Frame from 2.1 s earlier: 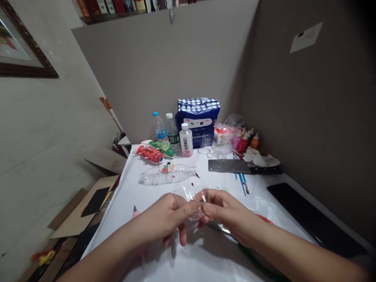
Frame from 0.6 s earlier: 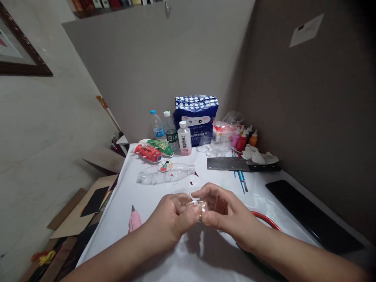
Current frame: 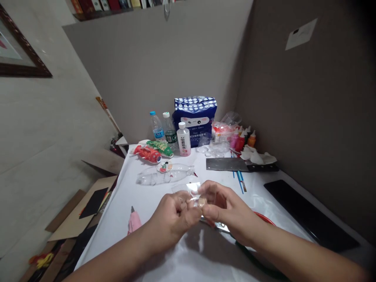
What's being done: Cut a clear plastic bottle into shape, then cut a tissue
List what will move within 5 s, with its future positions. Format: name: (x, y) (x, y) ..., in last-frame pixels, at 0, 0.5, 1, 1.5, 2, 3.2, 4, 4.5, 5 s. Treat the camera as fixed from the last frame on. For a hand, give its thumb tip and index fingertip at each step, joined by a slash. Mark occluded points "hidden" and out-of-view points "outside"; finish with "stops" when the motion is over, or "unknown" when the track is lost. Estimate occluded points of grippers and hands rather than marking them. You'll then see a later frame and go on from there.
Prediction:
left hand: (202, 202)/(199, 220) (205, 201)/(212, 224) (202, 200)/(200, 219) (202, 199)/(199, 220) (203, 199)/(209, 223) (201, 197)/(198, 214) (200, 195)/(201, 215) (200, 198)/(195, 209) (193, 189)/(194, 214)
right hand: (202, 208)/(198, 195) (202, 205)/(203, 199) (202, 204)/(201, 197) (201, 204)/(199, 197) (199, 203)/(197, 196) (197, 196)/(191, 192) (198, 196)/(190, 191) (203, 196)/(190, 188) (200, 188)/(192, 189)

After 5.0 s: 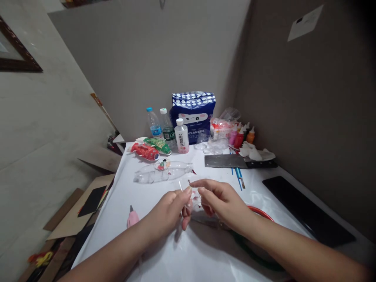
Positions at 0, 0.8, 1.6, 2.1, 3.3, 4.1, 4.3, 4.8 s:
clear plastic bottle piece: (189, 197) (194, 205) (200, 207) (194, 196) (193, 203) (191, 202) stops
left hand: (190, 188)/(192, 214) (193, 199)/(191, 220) (194, 203)/(191, 221) (198, 199)/(195, 206) (189, 203)/(192, 209) (185, 195)/(188, 207) (185, 194)/(188, 206) (184, 195)/(187, 208)
right hand: (198, 186)/(189, 187) (191, 218)/(193, 212) (199, 214)/(191, 206) (196, 193)/(184, 190) (200, 202)/(190, 188) (195, 194)/(189, 191) (194, 194)/(189, 195) (193, 193)/(192, 198)

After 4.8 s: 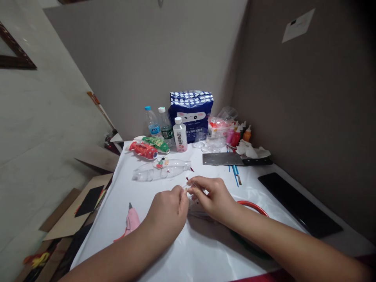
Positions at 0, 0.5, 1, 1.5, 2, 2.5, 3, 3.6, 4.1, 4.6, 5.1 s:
clear plastic bottle piece: (190, 195) (190, 194) (192, 193) (192, 198) (194, 202) (193, 201) (194, 202) (194, 201) (195, 205) (195, 211) (200, 224)
left hand: (182, 191)/(185, 204) (182, 193)/(183, 202) (186, 194)/(187, 204) (186, 194)/(188, 202) (187, 195)/(192, 208) (186, 201)/(191, 205) (188, 197)/(191, 204) (187, 196)/(188, 208) (190, 199)/(181, 216) (194, 208)/(189, 228) (194, 209)/(182, 231)
right hand: (191, 188)/(190, 194) (192, 189)/(186, 182) (195, 187)/(190, 186) (194, 189)/(186, 184) (195, 190)/(193, 197) (192, 192)/(192, 198) (195, 191)/(189, 193) (197, 191)/(192, 189) (197, 193)/(198, 202) (195, 194)/(189, 197) (190, 204)/(189, 212)

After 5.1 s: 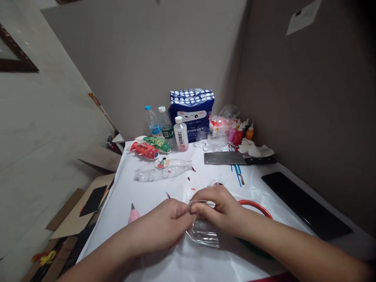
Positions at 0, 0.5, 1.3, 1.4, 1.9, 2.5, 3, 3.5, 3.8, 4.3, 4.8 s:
clear plastic bottle piece: (202, 226) (202, 229) (200, 206) (200, 206) (202, 203) (198, 222) (202, 231) (200, 212) (196, 204) (195, 203) (193, 203)
left hand: (196, 211)/(184, 233) (199, 212)/(194, 242) (194, 203)/(192, 221) (193, 206)/(193, 223) (190, 215)/(189, 226) (191, 217)/(181, 240) (191, 221)/(194, 239) (196, 209)/(191, 218) (187, 197)/(179, 214) (187, 199)/(186, 215) (186, 204)/(185, 218)
right hand: (192, 206)/(191, 214) (193, 203)/(191, 214) (198, 196)/(209, 210) (199, 196)/(208, 210) (200, 193)/(211, 206) (192, 207)/(203, 212) (202, 214)/(192, 216) (203, 196)/(195, 194) (204, 195)/(198, 192) (202, 197)/(195, 197) (197, 198)/(188, 197)

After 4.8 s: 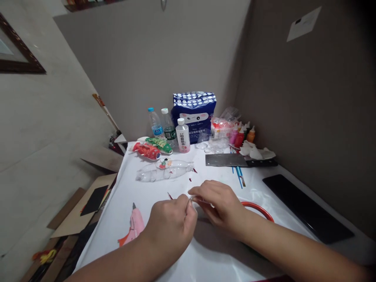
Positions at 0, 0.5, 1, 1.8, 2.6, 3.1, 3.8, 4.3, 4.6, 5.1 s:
clear plastic bottle piece: (194, 203) (195, 201) (194, 200) (198, 204) (199, 203) (195, 203) (195, 204) (192, 209) (197, 212) (189, 218)
left hand: (188, 203)/(187, 218) (191, 202)/(184, 219) (188, 205)/(190, 217) (194, 204)/(192, 217) (193, 203)/(195, 208) (187, 199)/(185, 212) (187, 200)/(187, 211) (190, 205)/(185, 217) (187, 203)/(187, 218) (185, 204)/(181, 224)
right hand: (199, 198)/(190, 197) (198, 193)/(192, 192) (198, 198)/(198, 200) (198, 198)/(194, 202) (202, 200)/(199, 204) (201, 196)/(195, 188) (201, 197)/(202, 208) (199, 198)/(192, 195) (201, 197)/(196, 199) (200, 202)/(197, 193)

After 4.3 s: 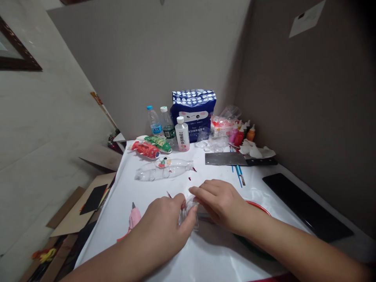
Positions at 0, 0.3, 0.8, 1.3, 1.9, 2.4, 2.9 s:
clear plastic bottle piece: (192, 208) (197, 212) (189, 218) (169, 176) (171, 177) (195, 205) (188, 191)
red and green handled scissors: (254, 209) (254, 209) (254, 209) (235, 223) (252, 196) (213, 186) (222, 178)
left hand: (189, 205)/(184, 217) (186, 202)/(186, 218) (184, 204)/(180, 224) (163, 175)/(162, 192) (165, 177)/(167, 195) (190, 197)/(189, 212) (190, 194)/(180, 214)
right hand: (199, 197)/(192, 195) (201, 197)/(196, 199) (200, 202)/(197, 193) (253, 230)/(245, 224) (244, 210)/(250, 206) (199, 199)/(214, 190) (204, 193)/(213, 191)

